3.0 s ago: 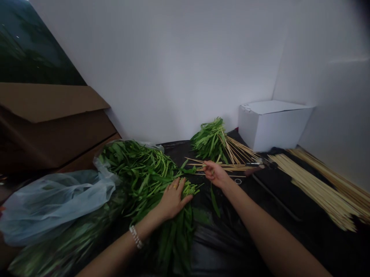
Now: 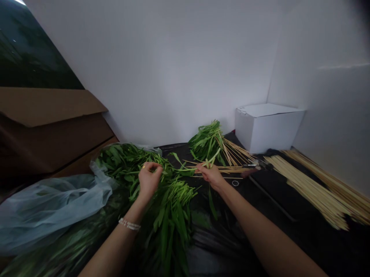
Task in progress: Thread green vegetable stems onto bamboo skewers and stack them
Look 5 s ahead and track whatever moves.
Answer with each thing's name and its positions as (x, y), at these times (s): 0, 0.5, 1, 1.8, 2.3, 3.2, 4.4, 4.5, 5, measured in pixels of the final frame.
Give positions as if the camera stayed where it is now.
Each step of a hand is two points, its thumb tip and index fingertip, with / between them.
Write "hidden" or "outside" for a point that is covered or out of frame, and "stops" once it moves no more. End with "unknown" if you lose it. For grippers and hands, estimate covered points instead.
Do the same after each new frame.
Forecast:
leafy green vegetable sprig: (176, 168) (178, 171) (186, 172) (168, 168) (149, 160) hidden hidden hidden hidden
leafy green vegetable sprig: hidden hidden hidden hidden hidden (146, 155) (174, 170) (174, 170) (178, 177)
left hand: (160, 167)/(161, 169) (168, 165)/(164, 161) (184, 173)/(184, 173) (166, 165)/(167, 171) (157, 156)/(155, 154) (147, 151)/(145, 152) (161, 171)/(161, 169) (162, 171)/(162, 170) (167, 178)/(176, 173)

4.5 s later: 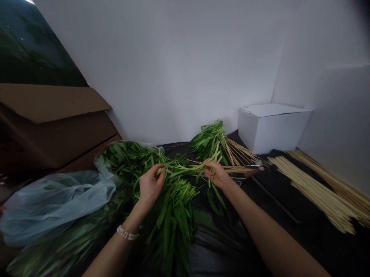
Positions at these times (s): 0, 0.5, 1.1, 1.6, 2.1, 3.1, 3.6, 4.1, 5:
leafy green vegetable sprig: (176, 168) (180, 175) (179, 175) (176, 177) (169, 170) (182, 174) (178, 167) (153, 166) (187, 178)
left hand: (164, 169)/(165, 168) (169, 176)/(178, 171) (173, 177)/(176, 174) (168, 173)/(170, 172) (146, 158)/(150, 158) (177, 176)/(179, 175) (175, 163)/(175, 170) (153, 153)/(155, 158) (193, 173)/(193, 172)
right hand: (206, 164)/(206, 164) (200, 168)/(200, 167) (198, 166)/(199, 167) (195, 170)/(196, 170) (197, 168)/(196, 166) (198, 165)/(196, 165) (196, 165)/(197, 167) (207, 158)/(208, 161) (196, 166)/(197, 168)

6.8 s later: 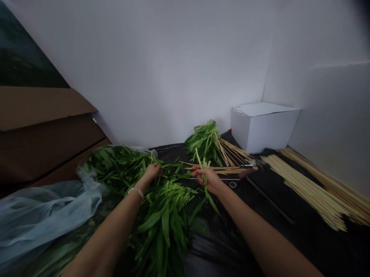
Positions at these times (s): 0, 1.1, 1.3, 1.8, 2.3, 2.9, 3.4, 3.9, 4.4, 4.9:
leafy green vegetable sprig: hidden (188, 194) (191, 196) (190, 194) (192, 192) (164, 196) (184, 196) (164, 202) (160, 217) hidden
right hand: (196, 171)/(193, 169) (195, 166)/(195, 167) (192, 168)/(190, 168) (196, 164)/(196, 166) (197, 162)/(196, 162) (199, 162)/(198, 163) (194, 164)/(194, 165) (201, 159)/(200, 163) (201, 162)/(202, 167) (198, 163)/(199, 167)

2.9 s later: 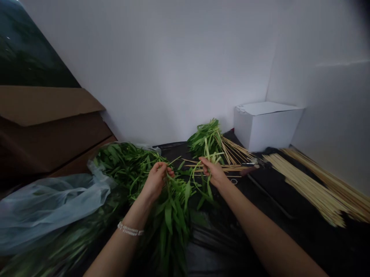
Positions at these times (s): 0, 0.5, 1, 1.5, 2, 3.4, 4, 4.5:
leafy green vegetable sprig: (168, 189) (186, 189) (168, 194) (164, 207) hidden hidden hidden hidden
leafy green vegetable sprig: hidden hidden hidden hidden (161, 167) (158, 166) (178, 169) (181, 172)
left hand: (170, 165)/(167, 167) (194, 174)/(192, 177) (170, 166)/(169, 169) (175, 180)/(177, 173) (163, 168)/(165, 169) (152, 162)/(147, 156) (176, 176)/(180, 172) (179, 173)/(179, 172)

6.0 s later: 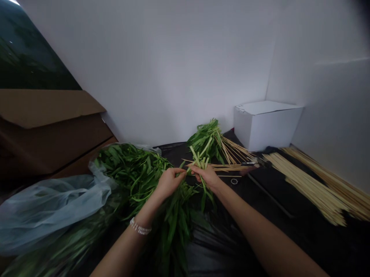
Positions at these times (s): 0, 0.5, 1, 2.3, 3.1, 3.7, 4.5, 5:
small bunch of green stems: (203, 172) (204, 172) (205, 172) (205, 172) (210, 169) stops
leafy green vegetable sprig: (182, 177) (170, 177) (140, 192) hidden hidden hidden hidden hidden
left hand: (186, 173)/(187, 174) (165, 167)/(168, 169) (136, 163)/(137, 164) (192, 169)/(191, 168) (158, 160)/(158, 161) (173, 175)/(174, 178) (149, 158)/(150, 160) (164, 156)/(163, 159)
right hand: (190, 166)/(189, 165) (194, 162)/(193, 163) (198, 163)/(198, 165) (194, 164)/(194, 165) (200, 159)/(200, 157) (197, 160)/(195, 158) (202, 158)/(201, 155) (200, 160)/(197, 156)

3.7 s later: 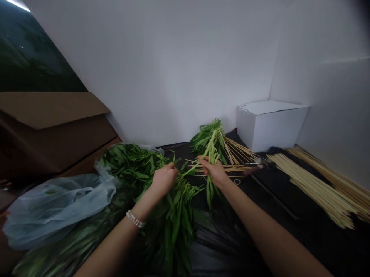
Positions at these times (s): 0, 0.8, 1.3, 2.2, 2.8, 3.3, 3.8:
small bunch of green stems: (211, 169) (215, 168) (213, 170) (209, 170) (211, 170) (205, 171) (195, 166)
thick leafy green stalk: (183, 176) (178, 174) (184, 178) (184, 173) (139, 183) (188, 188) hidden
left hand: (175, 175)/(177, 177) (152, 158)/(153, 160) (167, 156)/(166, 159) (185, 170)/(184, 177) (157, 155)/(160, 156) (194, 165)/(193, 165) (204, 166)/(203, 168)
right hand: (199, 160)/(198, 158) (205, 158)/(204, 155) (203, 160)/(200, 156) (196, 164)/(194, 162) (204, 161)/(203, 162) (196, 168)/(195, 162) (192, 175)/(195, 152)

